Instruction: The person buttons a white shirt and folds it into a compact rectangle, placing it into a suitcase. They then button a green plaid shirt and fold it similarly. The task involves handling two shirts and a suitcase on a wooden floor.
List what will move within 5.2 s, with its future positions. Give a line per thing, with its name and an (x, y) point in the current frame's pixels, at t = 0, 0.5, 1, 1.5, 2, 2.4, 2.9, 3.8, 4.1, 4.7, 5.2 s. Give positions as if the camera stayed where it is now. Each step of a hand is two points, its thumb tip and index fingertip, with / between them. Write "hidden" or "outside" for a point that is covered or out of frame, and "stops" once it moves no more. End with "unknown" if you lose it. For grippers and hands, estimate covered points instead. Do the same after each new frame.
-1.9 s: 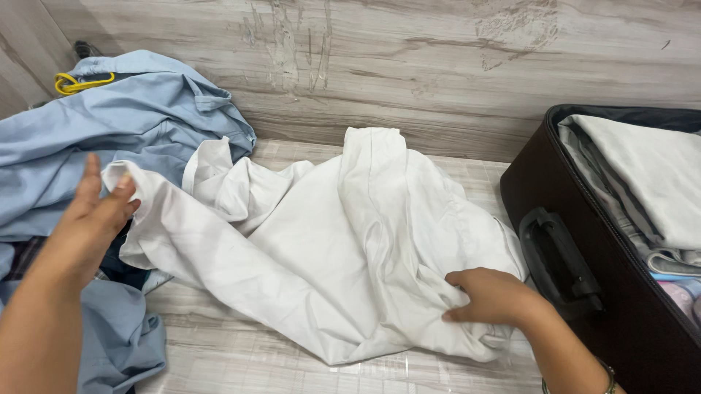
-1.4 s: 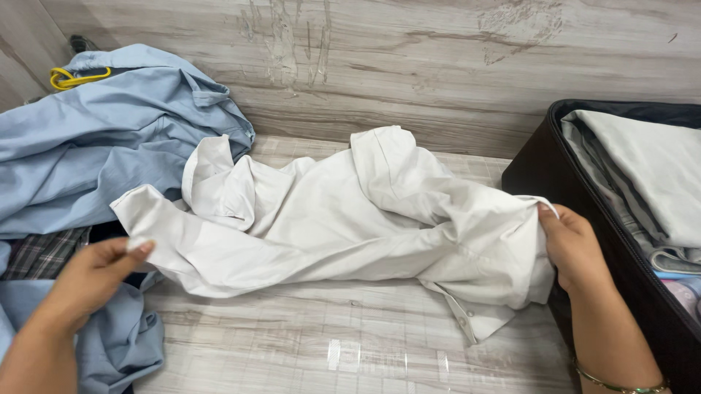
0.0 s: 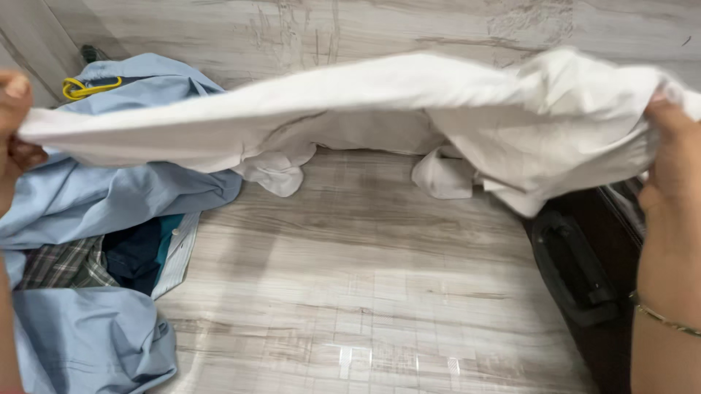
white shirt: (350, 115) (333, 233) (324, 213) (321, 261) (310, 264) (311, 262) (326, 267) (328, 262) (343, 266) (330, 265) (327, 280)
right hand: (638, 99)/(626, 95) (513, 199)/(527, 200) (593, 246)/(578, 238) (550, 267)/(545, 273) (478, 208)/(486, 214) (457, 234)/(475, 225) (410, 278)/(437, 240) (413, 296)/(440, 252) (413, 296)/(436, 254) (497, 278)/(508, 260) (463, 311)/(458, 257)

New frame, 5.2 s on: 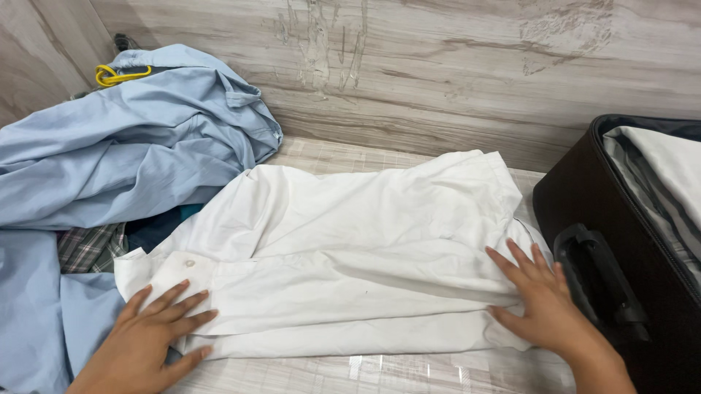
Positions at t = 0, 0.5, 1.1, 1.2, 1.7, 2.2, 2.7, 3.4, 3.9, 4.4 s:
white shirt: (345, 268) (358, 294) (378, 286) (376, 291) (365, 286) (362, 267) (361, 264) (359, 291) (352, 297) (350, 300)
left hand: (203, 337)/(213, 303) (249, 327)/(256, 314) (280, 284)/(290, 250) (255, 293)/(272, 263) (343, 257)/(326, 218) (295, 222)/(283, 197) (228, 211)/(243, 182) (166, 303)/(170, 290) (260, 265)/(244, 237) (264, 247)/(244, 226)
right hand: (485, 308)/(483, 252) (475, 248)/(489, 249) (425, 263)/(439, 228) (425, 263)/(440, 228) (425, 261)/(446, 227) (445, 233)/(462, 211) (497, 209)/(528, 187) (562, 270)/(548, 257) (454, 269)/(482, 238) (525, 298)/(514, 286)

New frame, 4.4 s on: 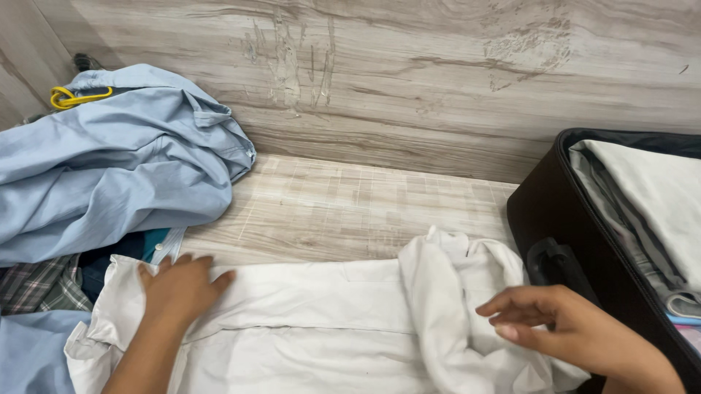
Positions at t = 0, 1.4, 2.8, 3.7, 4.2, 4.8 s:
white shirt: (329, 323) (324, 313) (321, 314) (314, 316) (324, 310) (366, 295)
left hand: (237, 272)/(216, 251) (321, 255)/(308, 258) (189, 354)/(204, 299) (78, 351)/(97, 332) (231, 346)/(217, 287) (232, 370)/(244, 268)
right hand: (499, 317)/(489, 304) (512, 207)/(507, 215) (446, 278)/(447, 279) (466, 287)/(445, 272) (388, 282)/(399, 249) (433, 282)/(447, 251)

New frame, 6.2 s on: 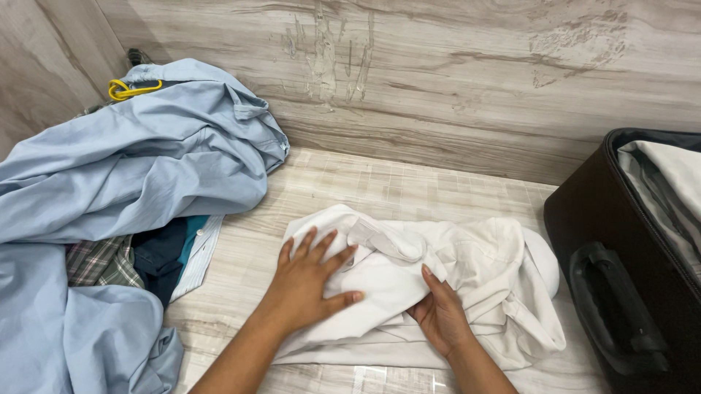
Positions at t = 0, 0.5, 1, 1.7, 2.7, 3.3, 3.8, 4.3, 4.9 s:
white shirt: (416, 285) (417, 288) (360, 289) (377, 286) (481, 235) (455, 293) (687, 250) outside outside
left hand: (361, 294)/(359, 239) (376, 315)/(372, 300) (254, 249)/(227, 231) (441, 248)/(417, 200) (425, 207)/(451, 204) (423, 295)/(385, 232) (595, 244)/(577, 160) outside outside
right hand: (429, 265)/(414, 259) (405, 288)/(408, 255) (415, 295)/(422, 262) (443, 294)/(466, 253) (442, 200)/(448, 162) (499, 250)/(523, 227) outside/(687, 135) outside outside

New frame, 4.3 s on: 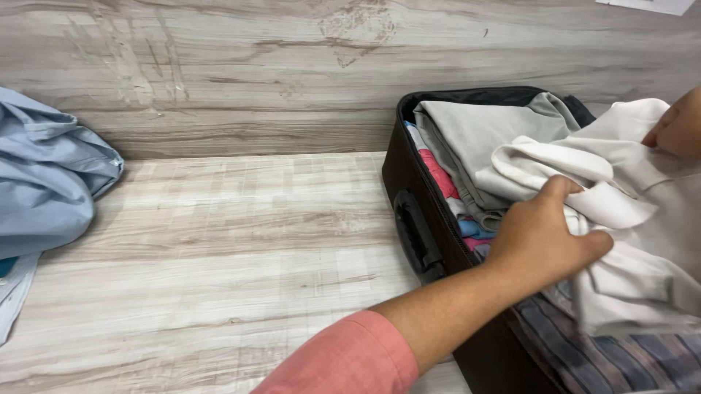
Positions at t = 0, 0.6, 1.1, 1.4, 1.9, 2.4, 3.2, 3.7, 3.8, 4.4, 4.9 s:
white shirt: (619, 219) (609, 267) (600, 259) hidden hidden hidden hidden hidden hidden hidden hidden
light blue garment with yellow drawstring: (44, 181) (44, 181) (44, 181) (44, 181) outside outside outside outside outside outside outside
green plaid shirt: outside outside outside outside outside outside (201, 277) (240, 187) (232, 174) (311, 199) (279, 269)
left hand: (604, 247)/(576, 193) (584, 321)/(580, 269) (378, 222)/(375, 210) (181, 246)/(174, 243) outside outside outside outside outside (308, 325)/(332, 298) (189, 331)/(188, 335)
right hand: (627, 144)/(630, 138) (592, 213)/(610, 207) (356, 197)/(360, 168) (275, 308)/(301, 251) (253, 348)/(283, 266) (241, 340)/(275, 261) (307, 195)/(289, 196) (391, 94)/(367, 77) (400, 72)/(371, 53) outside (334, 251)/(354, 228)

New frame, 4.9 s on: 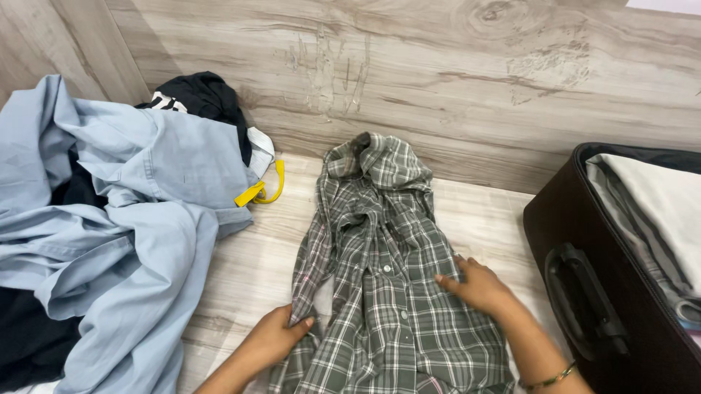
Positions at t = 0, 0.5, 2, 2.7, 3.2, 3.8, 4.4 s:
green plaid shirt: (389, 279) (417, 281) (400, 274) (394, 267) (386, 270) (396, 274) (395, 272)
left hand: (309, 316)/(302, 319) (385, 369)/(389, 326) (353, 352)/(346, 340) (380, 311)/(377, 307) (375, 324)/(375, 320) (407, 230)/(401, 229) (401, 240)/(398, 233)
right hand: (442, 273)/(461, 254) (488, 259)/(487, 245) (492, 188)/(508, 184) (410, 244)/(415, 235) (418, 212)/(416, 216) (406, 244)/(399, 234) (424, 228)/(438, 226)

